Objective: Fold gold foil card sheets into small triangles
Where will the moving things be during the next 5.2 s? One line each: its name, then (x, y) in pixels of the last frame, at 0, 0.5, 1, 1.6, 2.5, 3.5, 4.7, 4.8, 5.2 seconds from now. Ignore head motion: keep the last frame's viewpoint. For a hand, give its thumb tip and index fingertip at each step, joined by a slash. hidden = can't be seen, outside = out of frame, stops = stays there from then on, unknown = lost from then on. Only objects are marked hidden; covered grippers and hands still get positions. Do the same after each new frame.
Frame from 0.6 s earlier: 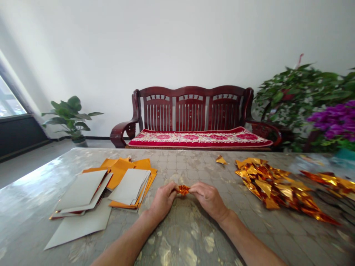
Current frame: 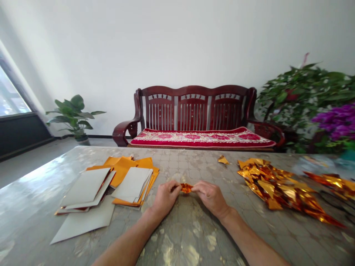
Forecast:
folded gold foil triangle: (186, 188) (184, 189) (186, 185) (223, 162) hidden hidden hidden hidden hidden
gold foil sheet with white back: (132, 184) (132, 184) (132, 184) (132, 184) (132, 184) (136, 183) (184, 194) (192, 188) (196, 181)
left hand: (179, 187)/(182, 191) (175, 187)/(182, 187) (175, 181)/(177, 175) (173, 182)/(175, 176) (173, 186)/(178, 183) (136, 182)/(136, 177) (182, 186)/(184, 189) (183, 187)/(185, 186) (184, 194)/(192, 182)
right hand: (195, 189)/(191, 192) (194, 189)/(190, 193) (197, 188)/(192, 185) (229, 169)/(227, 169) (287, 175)/(283, 168) (218, 182)/(212, 183) (201, 188)/(196, 189) (204, 184)/(199, 186) (199, 187)/(197, 190)

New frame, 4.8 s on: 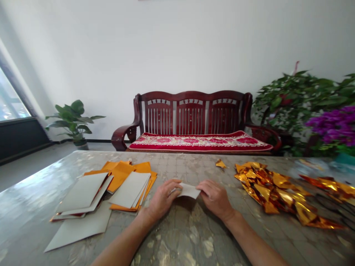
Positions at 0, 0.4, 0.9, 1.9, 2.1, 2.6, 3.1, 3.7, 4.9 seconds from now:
gold foil sheet with white back: (189, 191) (192, 185) (186, 186) (183, 185) stops
left hand: (180, 191)/(182, 190) (181, 198)/(189, 186) (182, 197)/(182, 201) (177, 193)/(175, 198) (176, 195)/(174, 199) (175, 193)/(172, 200) (175, 192)/(171, 198) (174, 192)/(171, 198) (182, 202)/(186, 200)
right hand: (201, 188)/(196, 190) (196, 191)/(194, 194) (194, 198)/(191, 200) (194, 192)/(196, 197) (194, 192)/(197, 197) (194, 193)/(197, 197) (193, 191)/(196, 196) (193, 191)/(196, 195) (194, 190)/(195, 187)

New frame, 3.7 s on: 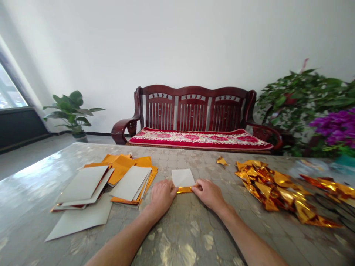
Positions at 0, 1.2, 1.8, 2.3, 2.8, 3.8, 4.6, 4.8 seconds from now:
left hand: (175, 187)/(172, 192) (183, 197)/(187, 195) (176, 198)/(177, 199) (177, 200)/(179, 201) (179, 198)/(184, 198) (179, 190)/(183, 188) (177, 189)/(174, 198) (176, 189)/(174, 199)
right hand: (194, 187)/(197, 191) (195, 185)/(196, 183) (196, 184)/(198, 178) (197, 184)/(199, 185) (195, 182)/(195, 183) (190, 188)/(190, 190) stops

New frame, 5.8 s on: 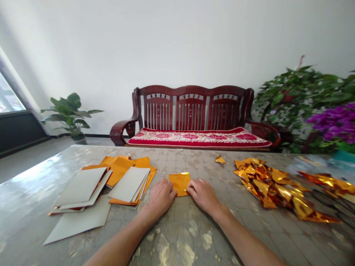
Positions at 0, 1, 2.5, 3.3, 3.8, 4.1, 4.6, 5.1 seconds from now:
gold foil sheet with white back: (179, 184) (180, 183) (190, 183) (189, 190) (193, 193) (189, 197) (188, 181) (186, 184)
left hand: (174, 190)/(171, 193) (179, 201)/(181, 199) (169, 187)/(178, 181) (177, 188)/(175, 182) (180, 188)/(180, 186) (187, 184)/(188, 188) (181, 186)/(183, 186) (180, 192)/(181, 197)
right hand: (189, 187)/(189, 190) (189, 187)/(191, 187) (191, 197)/(187, 199) (184, 206)/(177, 198) (190, 206)/(183, 210) (198, 188)/(192, 181) (199, 188)/(192, 189) (194, 193)/(192, 196)

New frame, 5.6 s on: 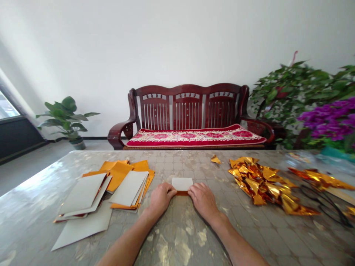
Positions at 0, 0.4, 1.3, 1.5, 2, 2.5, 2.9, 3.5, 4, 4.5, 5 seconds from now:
gold foil sheet with white back: (182, 185) (182, 186) (182, 186) (182, 186) (182, 186) (184, 190) (183, 193) stops
left hand: (174, 191)/(173, 195) (174, 188)/(171, 192) (177, 193)/(179, 193) (178, 199)/(180, 197) (176, 203)/(179, 200) (175, 195)/(180, 190) (176, 192)/(182, 184) (175, 191)/(182, 180) (174, 191)/(181, 178) stops
right hand: (189, 191)/(190, 194) (190, 190)/(190, 192) (191, 190)/(191, 186) (189, 190)/(189, 183) (194, 189)/(191, 181) (191, 198)/(186, 202) (191, 194)/(182, 195) (186, 194)/(179, 195) stops

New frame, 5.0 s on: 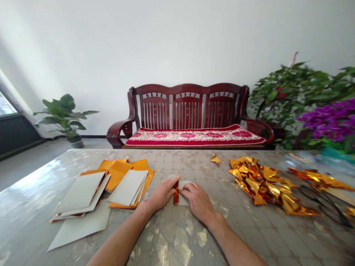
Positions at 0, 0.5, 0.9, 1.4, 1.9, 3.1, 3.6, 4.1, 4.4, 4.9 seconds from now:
left hand: (173, 190)/(180, 176) (169, 187)/(178, 179) (180, 205)/(179, 208) (174, 202)/(178, 194) (174, 198)/(178, 194) (174, 193)/(175, 194) (172, 189)/(170, 192) (170, 189)/(169, 191) stops
right hand: (185, 194)/(179, 193) (184, 194)/(178, 193) (187, 195)/(180, 194) (186, 196)/(181, 197) (185, 204)/(183, 194) (186, 196)/(185, 191) (187, 185)/(187, 190) stops

